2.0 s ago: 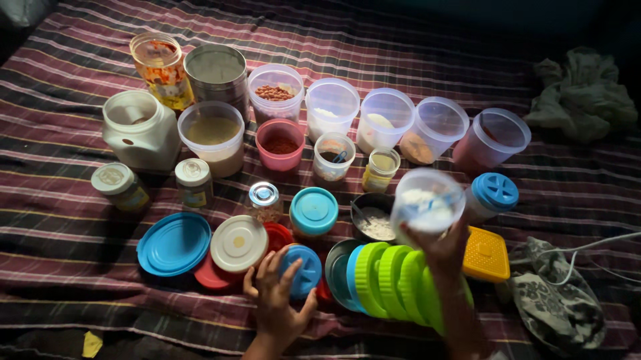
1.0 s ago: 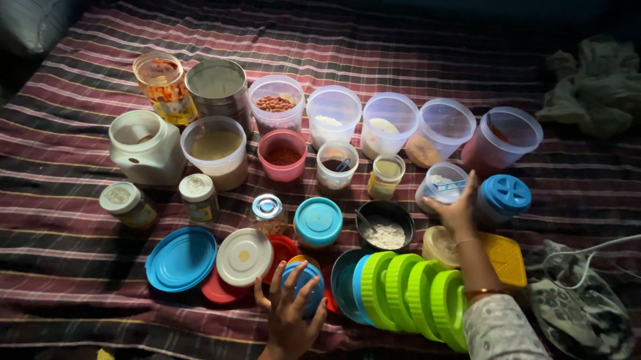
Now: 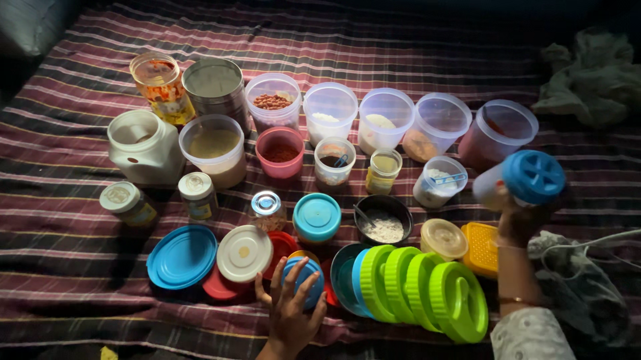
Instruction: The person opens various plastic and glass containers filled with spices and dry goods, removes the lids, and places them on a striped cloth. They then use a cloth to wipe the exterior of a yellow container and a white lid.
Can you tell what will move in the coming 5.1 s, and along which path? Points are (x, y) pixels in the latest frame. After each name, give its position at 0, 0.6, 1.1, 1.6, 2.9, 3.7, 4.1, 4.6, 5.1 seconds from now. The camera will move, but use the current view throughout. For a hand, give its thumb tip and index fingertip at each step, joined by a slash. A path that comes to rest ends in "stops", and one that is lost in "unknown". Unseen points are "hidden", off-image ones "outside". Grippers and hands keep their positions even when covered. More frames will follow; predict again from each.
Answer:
round blue lid with cross grip: (301, 282) (322, 265) stops
clear tub of spice with pink spoon: (501, 186) (388, 285) (374, 299) (374, 302) hidden (353, 259) (356, 258) (357, 243) (451, 201)
round blue lid with cross grip: (533, 177) (390, 260) (368, 279) (367, 280) (354, 255) (338, 244) (347, 248) (333, 241) (331, 294)
left hand: (324, 296)/(317, 276) (379, 325)/(356, 245) (387, 316)/(357, 240) (388, 317)/(347, 245) (364, 267)/(342, 221) (349, 256)/(308, 216) (339, 291)/(340, 217) (333, 261)/(305, 215) (292, 276)/(294, 246)
right hand: (497, 189)/(562, 184) (374, 296)/(428, 224) (352, 322)/(418, 242) (345, 325)/(412, 244) (328, 277)/(361, 230) (327, 275)/(347, 226) (320, 280)/(350, 226) (328, 270)/(366, 219) (402, 228)/(447, 188)

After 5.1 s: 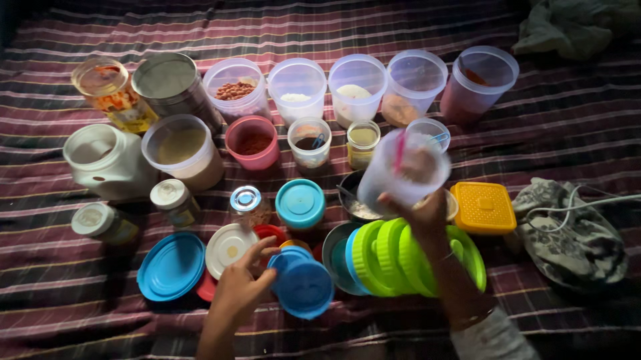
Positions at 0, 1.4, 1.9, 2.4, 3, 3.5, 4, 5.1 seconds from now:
clear tub of spice with pink spoon: (405, 172) (480, 144) (469, 149) stops
round blue lid with cross grip: (303, 287) (288, 306) stops
small yellow-green cup: (427, 216) (427, 216) (416, 212) (371, 227) (312, 262) (324, 271) (328, 271) (427, 186)
small round beige lid: (451, 205) (451, 205) (414, 202) (365, 218) (306, 251) (315, 261) (317, 261) (299, 248)
left hand: (273, 271)/(273, 239) (290, 256)/(284, 240) (292, 258)/(287, 246) (317, 273)/(305, 242) (339, 288)/(305, 229) (353, 297)/(325, 237) (355, 284)/(329, 233) (327, 286)/(307, 250)
right hand: (374, 204)/(415, 153) (446, 161)/(493, 132) (411, 217)/(437, 174) (379, 239)/(406, 185) (335, 300)/(350, 214) (329, 304)/(347, 229) (330, 302)/(343, 232) (440, 211)/(443, 187)

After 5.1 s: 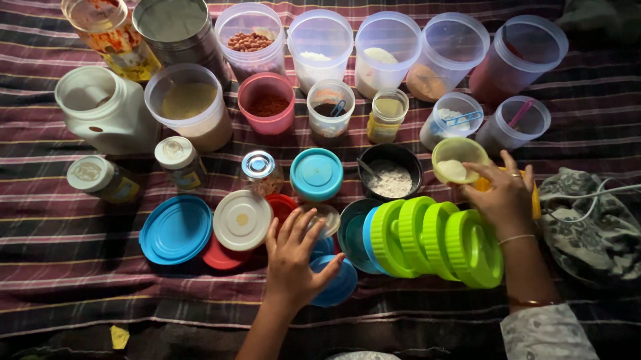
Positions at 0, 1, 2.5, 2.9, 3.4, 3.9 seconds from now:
small round beige lid: (322, 219) (297, 215) stops
square tub of orange spice: (511, 198) (501, 198) (370, 243) stops
square yellow lid: (516, 192) (508, 189) (375, 234) stops
left hand: (342, 257)/(322, 220) (342, 253)/(322, 220) (361, 275)/(342, 199) (365, 274)/(351, 207) (366, 270)/(354, 211) (367, 272)/(357, 212)
right hand: (460, 189)/(466, 164) (480, 213)/(542, 181) (377, 296)/(397, 187) (370, 282)/(393, 191) (367, 279)/(392, 193) (365, 278)/(394, 194)

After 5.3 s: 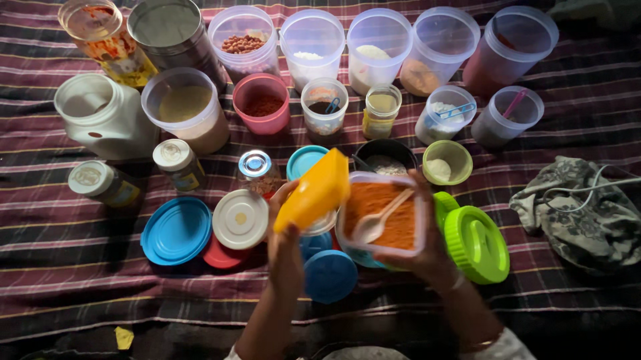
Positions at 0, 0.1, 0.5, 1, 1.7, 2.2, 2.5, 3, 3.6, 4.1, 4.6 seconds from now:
square tub of orange spice: (382, 214) (413, 210) (510, 172) (526, 172) (502, 169) stops
square yellow lid: (314, 191) (318, 209) (331, 236) (329, 235) (328, 235) (308, 200) stops
round yellow tub of turmeric: (314, 188) (314, 188) (314, 188) (314, 188) (314, 188) (314, 188) (317, 183) (314, 177) (379, 224) (374, 229) (361, 242)
round teal lid: (306, 161) (306, 161) (306, 161) (306, 161) (306, 161) (306, 161) (323, 170) (319, 162) (379, 214) (365, 222) (344, 237)
left hand: (291, 225)/(291, 184) (319, 245)/(286, 194) (334, 262)/(315, 225) (326, 254)/(310, 227) (318, 253)/(312, 224) (321, 194)/(300, 158) (334, 195)/(320, 141) (332, 189)/(317, 132) (377, 255)/(389, 182) (373, 255)/(371, 187) (363, 248)/(316, 200)
right hand: (371, 256)/(416, 174) (398, 243)/(449, 169) (492, 194)/(543, 156) (505, 186)/(556, 170) (512, 195)/(556, 152) (498, 199)/(543, 168) (463, 214)/(504, 174) (401, 220)/(431, 173) (366, 254)/(387, 171) (350, 253)/(378, 189) (340, 270)/(358, 204)

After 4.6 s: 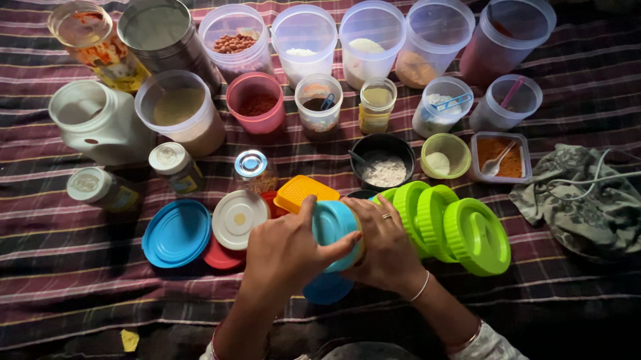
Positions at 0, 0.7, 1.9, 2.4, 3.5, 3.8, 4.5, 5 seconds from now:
round yellow tub of turmeric: (353, 238) (354, 234) (369, 167) (317, 150) (313, 157) (310, 159) stops
round teal lid: (335, 234) (332, 232) (285, 241) (257, 263) (226, 290) stops
small glass jar: (255, 175) (255, 175) (255, 175) (255, 175) (252, 175) (253, 173) (311, 206) (326, 221)
small shiny metal lid: (250, 163) (250, 163) (250, 163) (250, 163) (248, 165) (248, 164) (294, 202) (304, 222)
left hand: (355, 244)/(307, 198) (353, 242)/(308, 185) (312, 255)/(288, 205) (288, 227)/(272, 201) (273, 181)/(239, 147) (271, 180)/(238, 150) (323, 228)/(291, 172) (317, 247)/(309, 193)
right hand: (334, 267)/(348, 200) (335, 266)/(350, 197) (351, 200)/(392, 142) (306, 176)/(340, 117) (320, 183)/(339, 137) (314, 185)/(336, 141) (314, 236)/(316, 173) (321, 242)/(322, 193)

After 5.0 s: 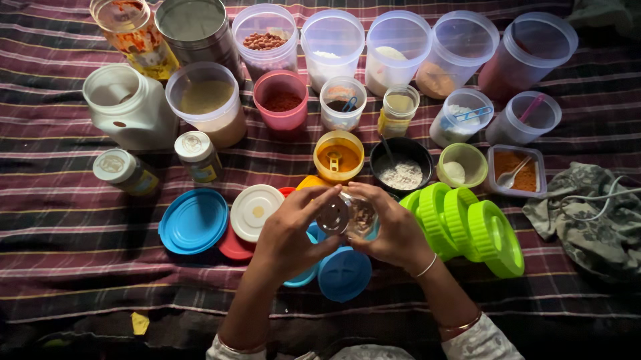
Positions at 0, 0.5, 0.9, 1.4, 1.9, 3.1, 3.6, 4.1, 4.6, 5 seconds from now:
small glass jar: (354, 215) (352, 212) (356, 210) (351, 208) (348, 206) (276, 153) (276, 159) stops
small shiny metal lid: (333, 214) (328, 212) (331, 212) (324, 211) (257, 212) stops
small labelled jar with white lid: (199, 157) (199, 157) (199, 157) (199, 157) (199, 157) (199, 157) (199, 157) (196, 153) (208, 150) (338, 200)
left hand: (341, 240)/(339, 187) (353, 224)/(323, 200) (337, 236)/(333, 190) (336, 231)/(318, 188) (265, 229)/(258, 187) (294, 165)/(260, 124) (295, 171)/(258, 132) (217, 152)/(168, 132) (233, 157)/(175, 129) (343, 225)/(327, 164)
right hand: (343, 236)/(350, 188) (349, 233)/(355, 188) (347, 228)/(355, 185) (345, 231)/(354, 186) (346, 228)/(359, 182) (342, 225)/(371, 168) (343, 226)/(367, 172) (341, 229)/(365, 175) (338, 228)/(362, 174) (340, 229)/(368, 173)

